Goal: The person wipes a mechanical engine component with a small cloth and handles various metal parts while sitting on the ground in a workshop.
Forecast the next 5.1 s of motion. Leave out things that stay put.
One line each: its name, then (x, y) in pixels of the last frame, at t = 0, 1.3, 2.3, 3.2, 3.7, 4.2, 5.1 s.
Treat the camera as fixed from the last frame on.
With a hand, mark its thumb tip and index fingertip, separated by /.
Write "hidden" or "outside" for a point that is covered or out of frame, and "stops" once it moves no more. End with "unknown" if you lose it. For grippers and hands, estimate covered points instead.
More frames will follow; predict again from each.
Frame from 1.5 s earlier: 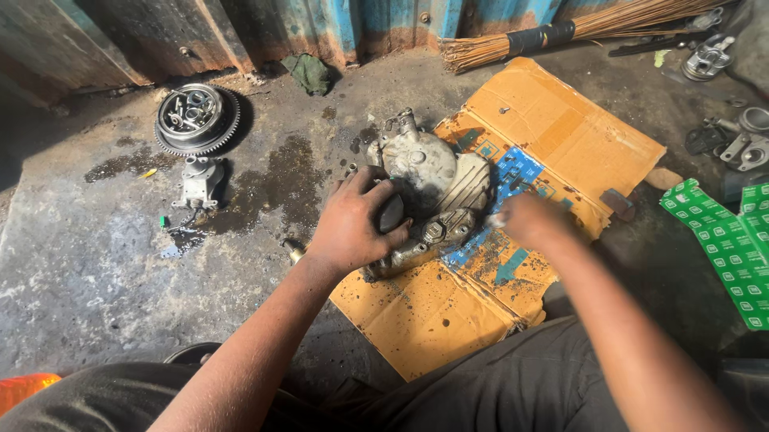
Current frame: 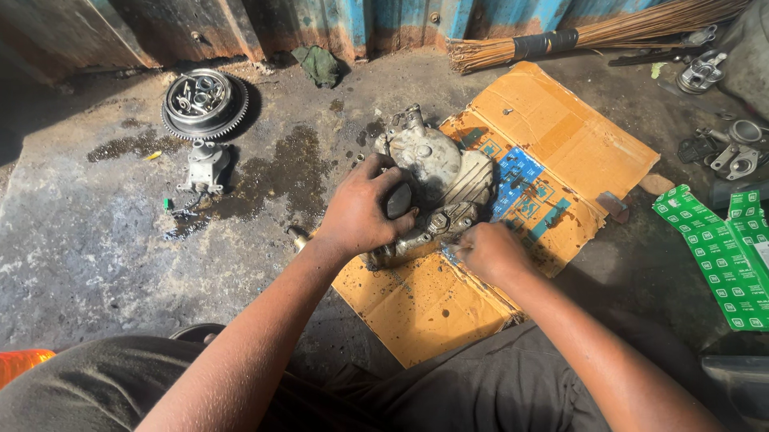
small flat grey scraper blade: (451, 247) (471, 245) (454, 248) (456, 250) (460, 241) (507, 251) (539, 232)
right hand: (458, 254)/(461, 255) (471, 248)/(471, 248) (458, 246)/(459, 239) (455, 247)/(459, 245) (471, 235)/(473, 234) (503, 223)/(497, 224) (540, 231)/(546, 227)

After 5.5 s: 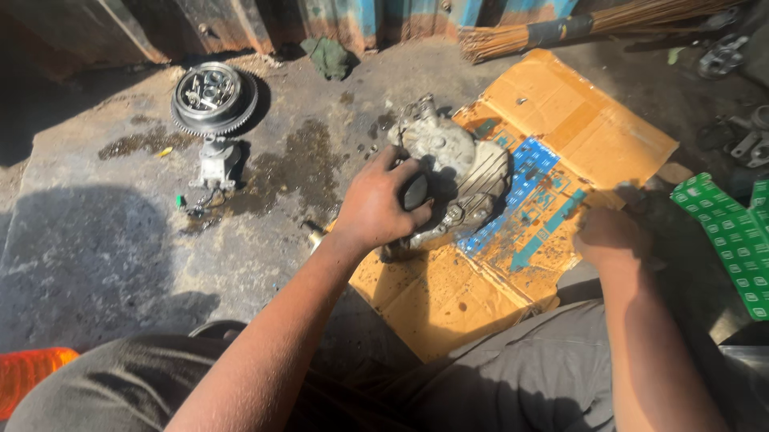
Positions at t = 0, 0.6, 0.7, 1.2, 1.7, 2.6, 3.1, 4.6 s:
small flat grey scraper blade: (582, 234) (622, 258) hidden hidden hidden hidden hidden (533, 177)
right hand: (573, 231)/(588, 217) (563, 219)/(570, 203) (578, 235)/(596, 217) (598, 219)/(576, 194) (548, 179)/(570, 121) (689, 362)/(733, 369) (688, 407)/(694, 373) (546, 191)/(539, 181)

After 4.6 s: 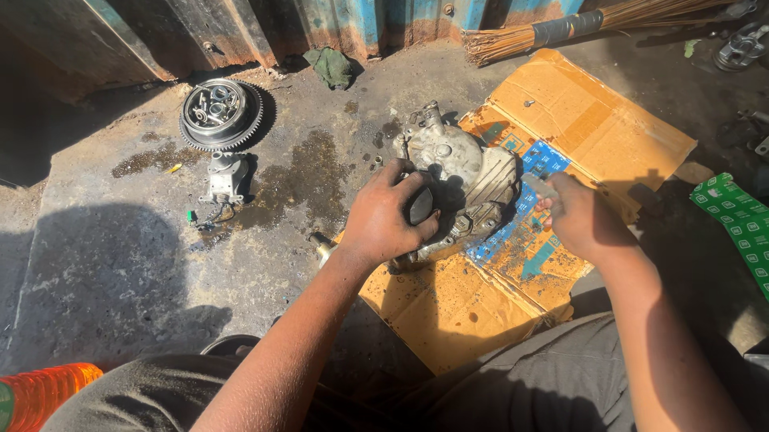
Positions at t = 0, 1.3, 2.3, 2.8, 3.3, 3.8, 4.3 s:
small flat grey scraper blade: (540, 186) (514, 196) (508, 200) (507, 200) (512, 190) (513, 194) (519, 175)
right hand: (552, 201)/(545, 191) (524, 200)/(520, 192) (519, 209)/(522, 212) (515, 204)/(522, 212) (512, 201)/(524, 212) (509, 197)/(523, 214) (553, 183)/(525, 175)

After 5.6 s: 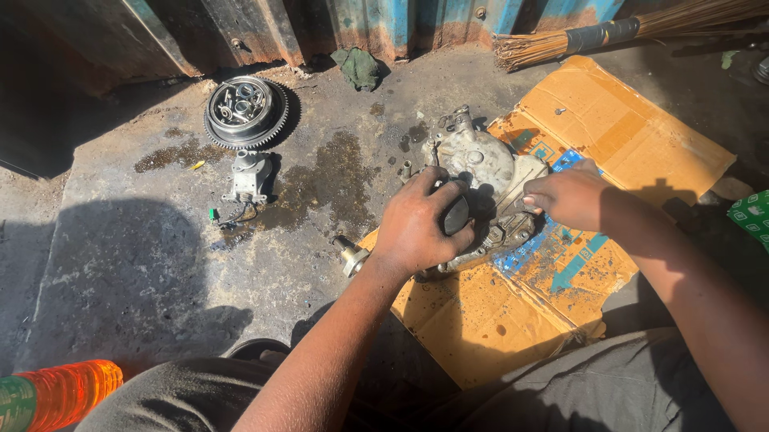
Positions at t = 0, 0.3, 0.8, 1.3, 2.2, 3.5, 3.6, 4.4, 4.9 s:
small flat grey scraper blade: (526, 204) (599, 156) (551, 174) (523, 186) (553, 185) (579, 205) (558, 191) (543, 193) (559, 186)
right hand: (531, 205)/(529, 206) (601, 157)/(604, 164) (568, 193)/(546, 191) (528, 190)/(528, 182) (578, 192)/(554, 182) (566, 189)/(569, 178) (563, 193)/(564, 182) (547, 200)/(551, 192) (567, 191)/(558, 171)

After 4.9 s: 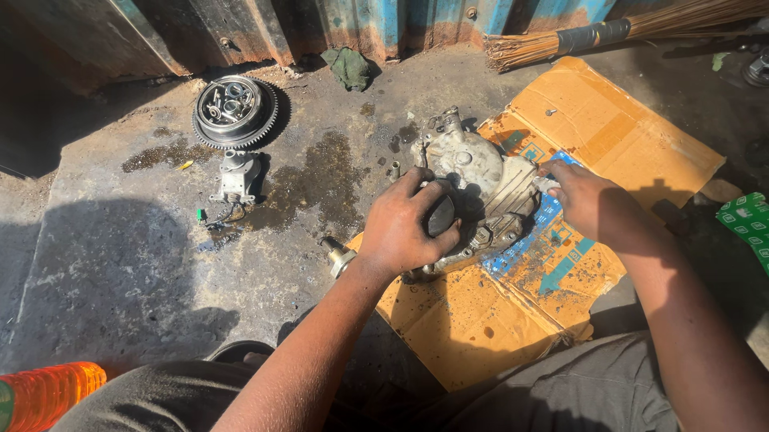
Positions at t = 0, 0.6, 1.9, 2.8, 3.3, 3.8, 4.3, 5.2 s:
small flat grey scraper blade: (546, 185) (509, 204) (526, 174) (498, 206) (529, 197) hidden hidden (544, 153)
left hand: (456, 227)/(448, 189) (457, 227)/(446, 186) (459, 227)/(448, 186) (458, 227)/(448, 188) (458, 228)/(447, 191) (418, 178)/(434, 185) (419, 183)/(433, 185) (455, 216)/(409, 188)
right hand: (553, 190)/(545, 170) (528, 205)/(512, 203) (555, 184)/(529, 173) (517, 208)/(504, 203) (546, 193)/(531, 192) (467, 183)/(460, 175) (462, 205)/(450, 194) (549, 160)/(543, 155)

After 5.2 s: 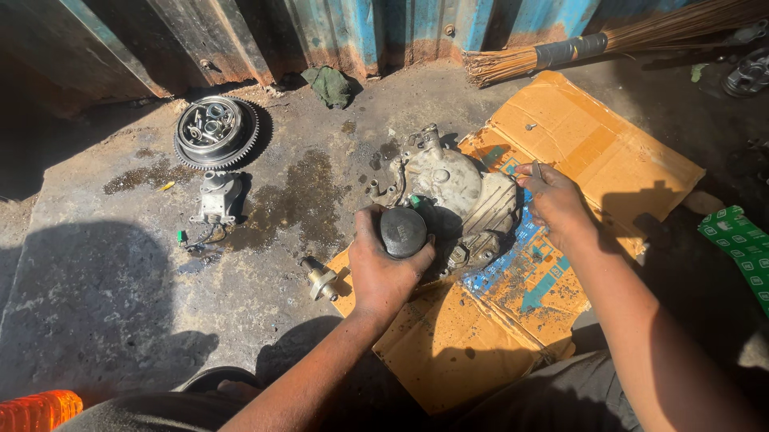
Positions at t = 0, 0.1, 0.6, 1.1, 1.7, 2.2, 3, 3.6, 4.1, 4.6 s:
grey metal engine casing with black oil filter: (447, 210) (446, 212) (448, 212) (447, 217) (443, 223) (466, 194) (527, 197) (536, 198) (544, 216) (539, 226)
small flat grey scraper blade: (524, 175) (522, 179) (528, 176) (548, 188) (477, 146) (554, 90) (616, 266) (624, 263) hidden hidden
left hand: (431, 243)/(385, 214) (431, 243)/(386, 216) (428, 233)/(392, 214) (374, 203)/(387, 222) (452, 262)/(371, 250) (473, 276)/(403, 253) (425, 208)/(404, 174) (582, 304)/(579, 226) (588, 317)/(603, 290) (647, 298)/(599, 317)
right hand: (529, 183)/(523, 177) (522, 182)/(515, 177) (520, 169)/(507, 182) (529, 182)/(521, 197) (463, 143)/(466, 142) (545, 72)/(523, 82) (680, 219)/(661, 209) (678, 215)/(655, 215) (667, 192)/(642, 192) (649, 187)/(634, 183)

